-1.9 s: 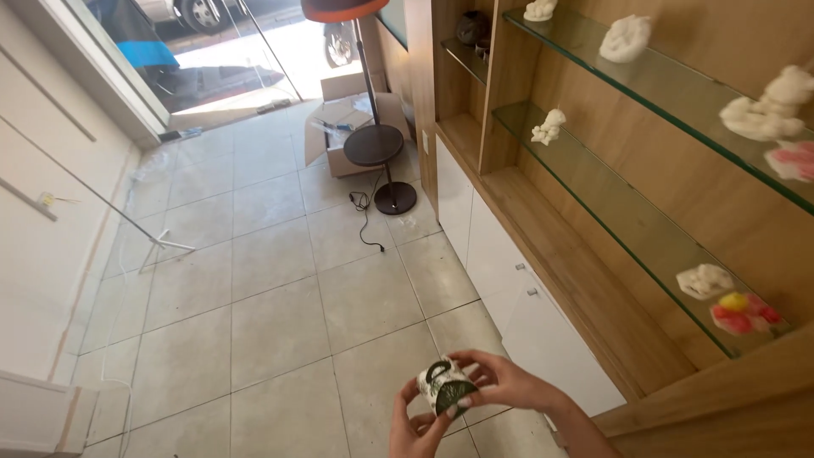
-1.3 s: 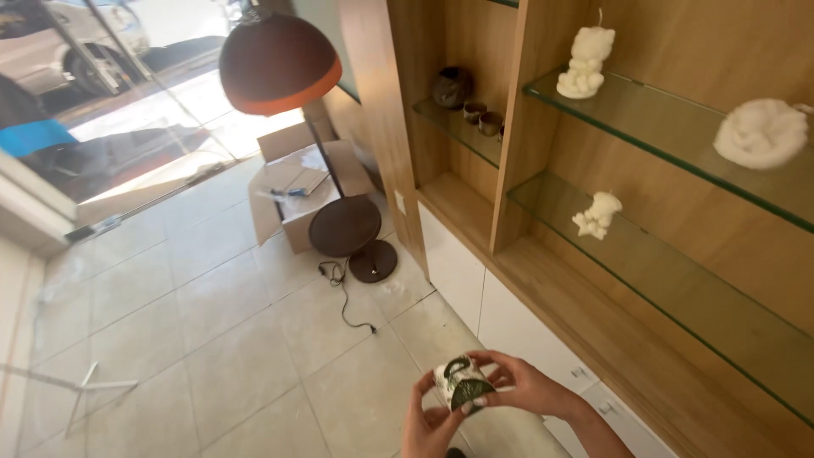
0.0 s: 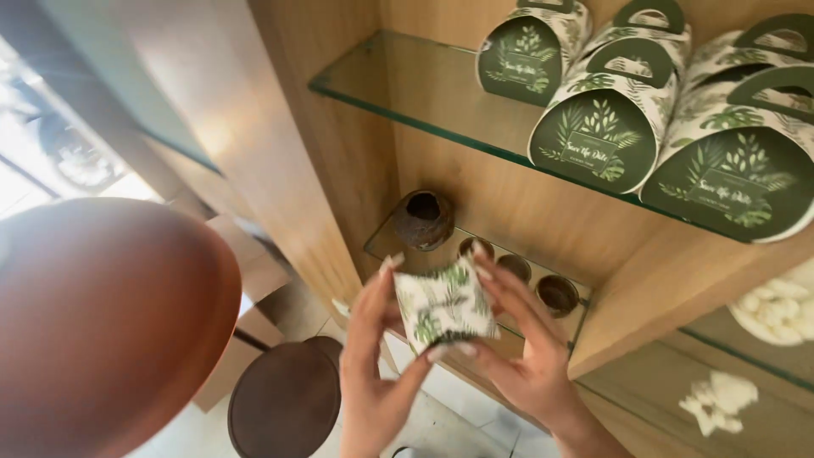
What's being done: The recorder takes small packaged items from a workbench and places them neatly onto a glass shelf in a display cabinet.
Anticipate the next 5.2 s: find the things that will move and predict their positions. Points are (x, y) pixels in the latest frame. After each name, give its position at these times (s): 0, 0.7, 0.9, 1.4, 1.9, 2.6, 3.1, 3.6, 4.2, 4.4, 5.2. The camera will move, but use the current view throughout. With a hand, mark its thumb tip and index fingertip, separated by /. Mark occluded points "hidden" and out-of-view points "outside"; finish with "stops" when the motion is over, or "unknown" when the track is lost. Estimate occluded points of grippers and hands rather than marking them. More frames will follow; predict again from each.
green and white leaf-print gift box: (444, 307) (485, 128) (492, 120) (497, 99) (503, 98) (491, 89) hidden hidden hidden hidden hidden
left hand: (440, 348)/(389, 269) (446, 156)/(440, 85) (453, 145)/(448, 79) (466, 123)/(457, 70) (471, 121)/(457, 77) (511, 414)/(520, 372) outside unknown
right hand: (460, 345)/(479, 273) (436, 236)/(489, 178) (440, 225)/(490, 165) (444, 212)/(489, 132) (445, 213)/(493, 131) outside unknown

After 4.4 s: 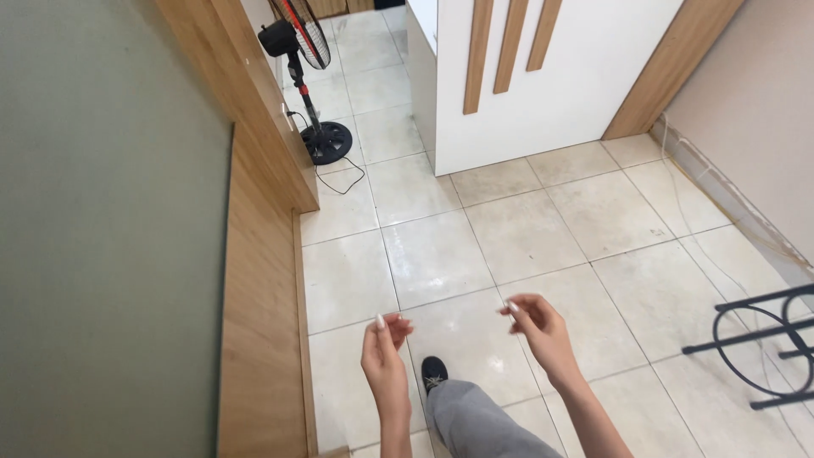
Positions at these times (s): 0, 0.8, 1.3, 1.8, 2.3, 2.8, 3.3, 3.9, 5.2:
left hand: (379, 322)/(403, 322) (322, 142)/(331, 145) (326, 5)/(334, 11) outside outside outside outside outside outside
right hand: (515, 309)/(508, 305) (346, 56)/(345, 61) (384, 12)/(385, 18) outside outside outside outside outside outside

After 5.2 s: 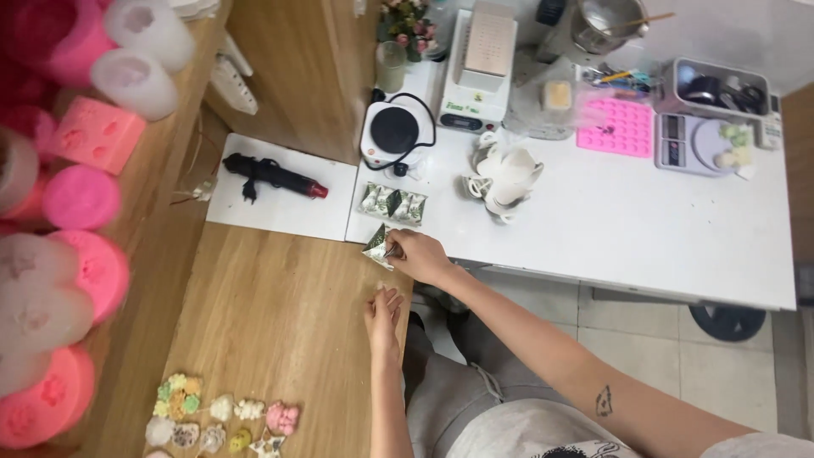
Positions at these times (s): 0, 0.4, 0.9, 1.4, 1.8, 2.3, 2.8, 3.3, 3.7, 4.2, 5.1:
green and white leaf-print gift box: (380, 247) (476, 290) (701, 343) outside outside outside outside outside outside outside outside
left hand: (381, 288)/(385, 290) (449, 285)/(455, 283) (686, 328)/(674, 308) outside outside outside outside outside outside unknown
right hand: (391, 261)/(393, 247) (491, 299)/(496, 292) (733, 340)/(728, 337) outside outside outside outside outside outside outside outside

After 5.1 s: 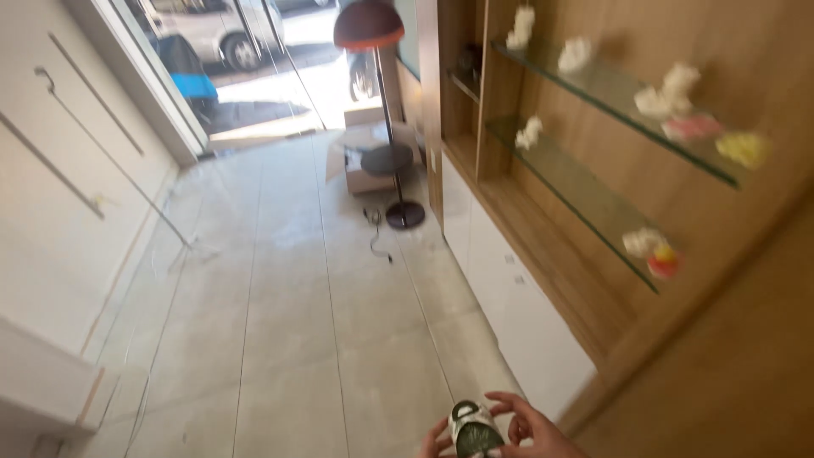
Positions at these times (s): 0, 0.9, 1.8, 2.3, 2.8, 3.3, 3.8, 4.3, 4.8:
green and white leaf-print gift box: (474, 430) (402, 128) outside outside outside outside outside outside hidden
left hand: (474, 441)/(447, 412) (395, 133)/(396, 126) outside outside outside outside outside (453, 39)/(458, 24) (462, 160)/(475, 157)
right hand: (496, 443)/(486, 385) (406, 140)/(416, 118) outside outside (437, 5)/outside (438, 8)/outside (440, 17)/outside (461, 61)/(465, 56) (419, 186)/(415, 190)

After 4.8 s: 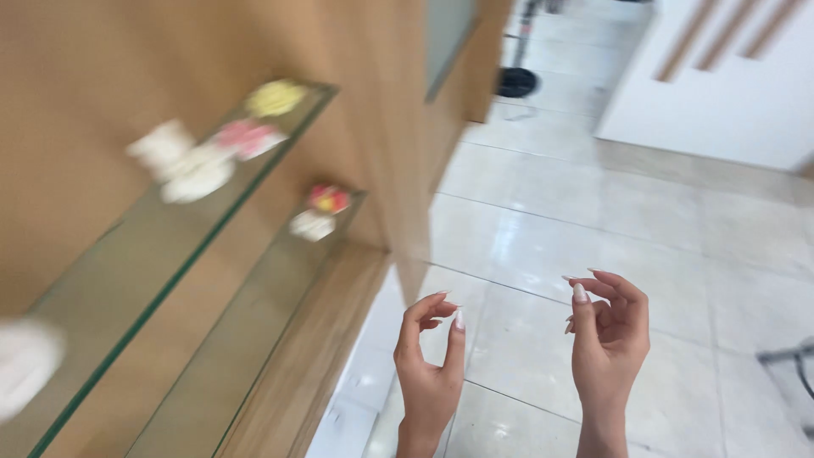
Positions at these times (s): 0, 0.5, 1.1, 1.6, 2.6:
left hand: (456, 320)/(444, 295) (500, 139)/(496, 127) (530, 38)/(527, 32) (530, 64)/(525, 60) outside
right hand: (577, 291)/(595, 276) (630, 104)/(652, 90) (679, 4)/outside outside outside

